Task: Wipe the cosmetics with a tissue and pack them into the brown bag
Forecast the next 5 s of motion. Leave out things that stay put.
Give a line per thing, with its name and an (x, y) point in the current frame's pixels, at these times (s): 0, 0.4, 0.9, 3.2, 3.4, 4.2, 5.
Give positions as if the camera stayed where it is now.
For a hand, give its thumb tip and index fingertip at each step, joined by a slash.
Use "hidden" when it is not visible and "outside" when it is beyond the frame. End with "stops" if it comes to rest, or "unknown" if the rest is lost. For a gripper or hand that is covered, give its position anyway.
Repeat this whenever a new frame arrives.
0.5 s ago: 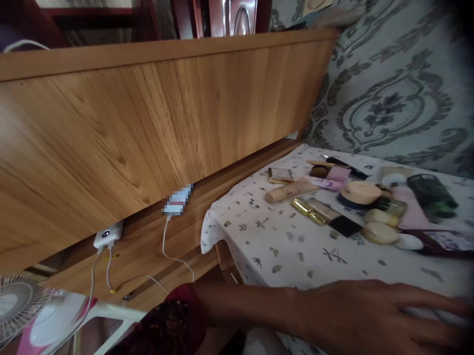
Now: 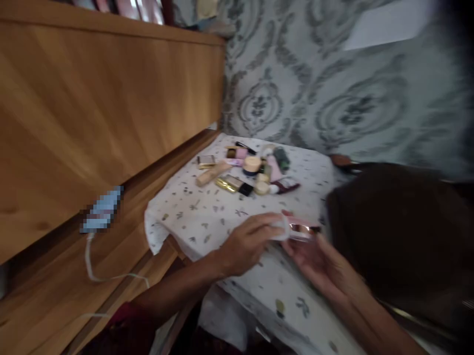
white tissue: (280, 228) (267, 222) (268, 218) stops
left hand: (268, 239)/(290, 238) (267, 225)/(272, 218) (272, 223)/(275, 214) (273, 215)/(265, 206) stops

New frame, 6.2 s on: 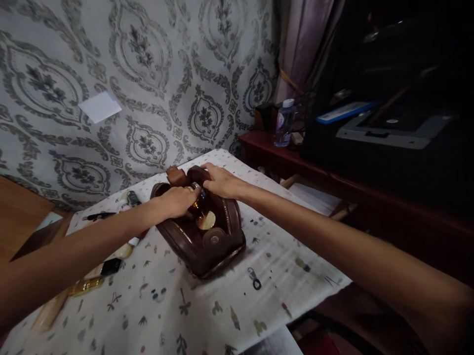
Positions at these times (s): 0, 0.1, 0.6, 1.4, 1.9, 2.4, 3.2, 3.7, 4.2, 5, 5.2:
white tissue: hidden hidden hidden hidden hidden hidden hidden (122, 184) (66, 278) hidden hidden
amber jar with yellow lid: (197, 201) (197, 202) (196, 200) (184, 186) (187, 188) (183, 186) stops
left hand: (190, 217)/(199, 194) (192, 214)/(199, 195) (194, 214)/(198, 194) (184, 199)/(182, 182) (187, 199)/(186, 178) (189, 207)/(198, 199) (189, 207)/(200, 204) (126, 175)/(124, 179) (65, 276)/(72, 269) (88, 262)/(97, 258) (60, 259)/(68, 253)

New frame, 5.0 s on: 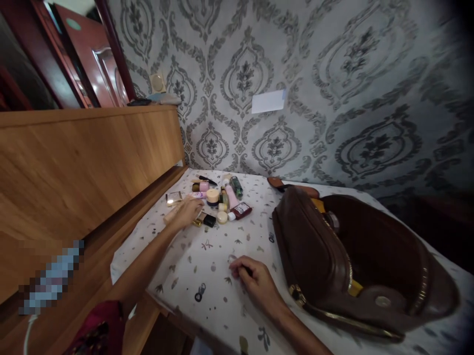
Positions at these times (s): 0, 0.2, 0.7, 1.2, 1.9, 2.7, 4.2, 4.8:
white tissue: hidden hidden hidden (182, 187) (208, 239) (221, 254) (225, 252) (257, 268)
square gold compact with glitter lid: (173, 197) (173, 197) (176, 199) (189, 214) (233, 263) (239, 265) (240, 266) (236, 254)
left hand: (201, 207)/(204, 208) (186, 191)/(188, 191) (183, 196)/(175, 193) (189, 191)/(188, 188) (212, 234)/(213, 228) (227, 250)/(231, 244) (224, 251)/(234, 242) (251, 285)/(269, 268)
right hand: (238, 268)/(229, 271) (237, 267)/(228, 269) (237, 269)/(228, 271) (233, 263)/(227, 261) (234, 272)/(233, 261) (239, 269)/(241, 267) (239, 274)/(234, 264) (244, 274)/(239, 270)

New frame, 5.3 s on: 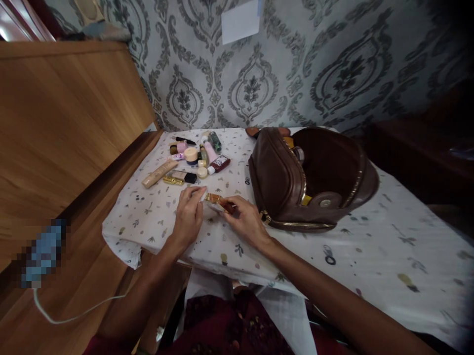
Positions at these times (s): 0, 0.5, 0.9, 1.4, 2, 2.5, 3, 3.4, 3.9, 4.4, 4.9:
white tissue: (204, 195) (211, 199) (208, 200) (204, 201) (213, 200) (221, 200) (206, 202) (212, 200) (208, 200) stops
square gold compact with glitter lid: (219, 202) (225, 205) (212, 200) (216, 203) (223, 208) (207, 201) (216, 206) (220, 205) stops
left hand: (199, 201)/(208, 188) (206, 205)/(217, 192) (226, 216)/(237, 203) (199, 205)/(211, 192) (204, 207)/(216, 192) (218, 217)/(231, 203) (202, 205)/(210, 191) (207, 205)/(219, 191) (202, 204)/(215, 190) (219, 213)/(235, 201) (205, 208)/(215, 195)
right hand: (222, 210)/(220, 206) (223, 209)/(223, 204) (226, 214)/(223, 215) (221, 210)/(225, 208) (220, 214)/(218, 206) (221, 216)/(218, 214) (217, 212)/(218, 211) (220, 209)/(218, 208) (222, 211)/(223, 192) (225, 216)/(224, 215) (221, 211)/(222, 210)

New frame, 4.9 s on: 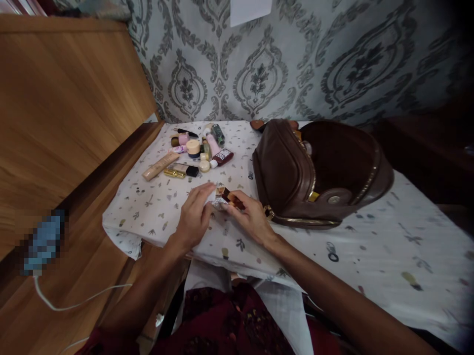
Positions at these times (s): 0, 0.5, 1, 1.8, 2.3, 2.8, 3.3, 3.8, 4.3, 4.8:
white tissue: (212, 196) (211, 198) (239, 190) (208, 192) (224, 183) (234, 199) (214, 203) (221, 207) (223, 198) (213, 191)
square gold compact with glitter lid: (226, 197) (225, 200) (213, 197) (224, 199) (231, 199) (227, 194) (232, 194) (231, 194) (231, 204) (229, 191)
left hand: (207, 201)/(218, 188) (206, 201)/(217, 189) (231, 210)/(247, 199) (206, 200)/(212, 181) (219, 202)/(233, 189) (227, 222)/(247, 217) (212, 205)/(220, 194) (217, 209)/(225, 202) (223, 198)/(230, 190) (215, 192)/(216, 180)
right hand: (223, 205)/(225, 204) (225, 206)/(225, 191) (232, 210)/(228, 208) (233, 188)/(223, 188) (235, 184)/(218, 194) (236, 180)/(222, 188) (244, 178)/(226, 185) (241, 185)/(237, 181) (232, 193)/(227, 185) (240, 183)/(231, 179)

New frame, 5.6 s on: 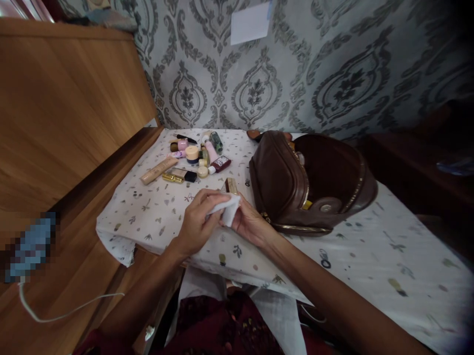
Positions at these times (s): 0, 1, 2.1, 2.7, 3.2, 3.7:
white tissue: (228, 208) (214, 200) (237, 218) (208, 203) (220, 200) (248, 221)
square gold compact with glitter lid: (231, 189) (229, 210) (230, 199) (229, 212) (234, 209) hidden
left hand: (222, 207)/(233, 200) (211, 198)/(219, 192) (232, 218)/(246, 211) (207, 202)/(213, 195) (218, 201)/(226, 192) (245, 219)/(259, 216)
right hand: (235, 195)/(228, 194) (228, 202)/(227, 195) (231, 196)/(225, 193) (234, 195)/(226, 201) (235, 191)/(228, 196) (233, 190)/(227, 200)

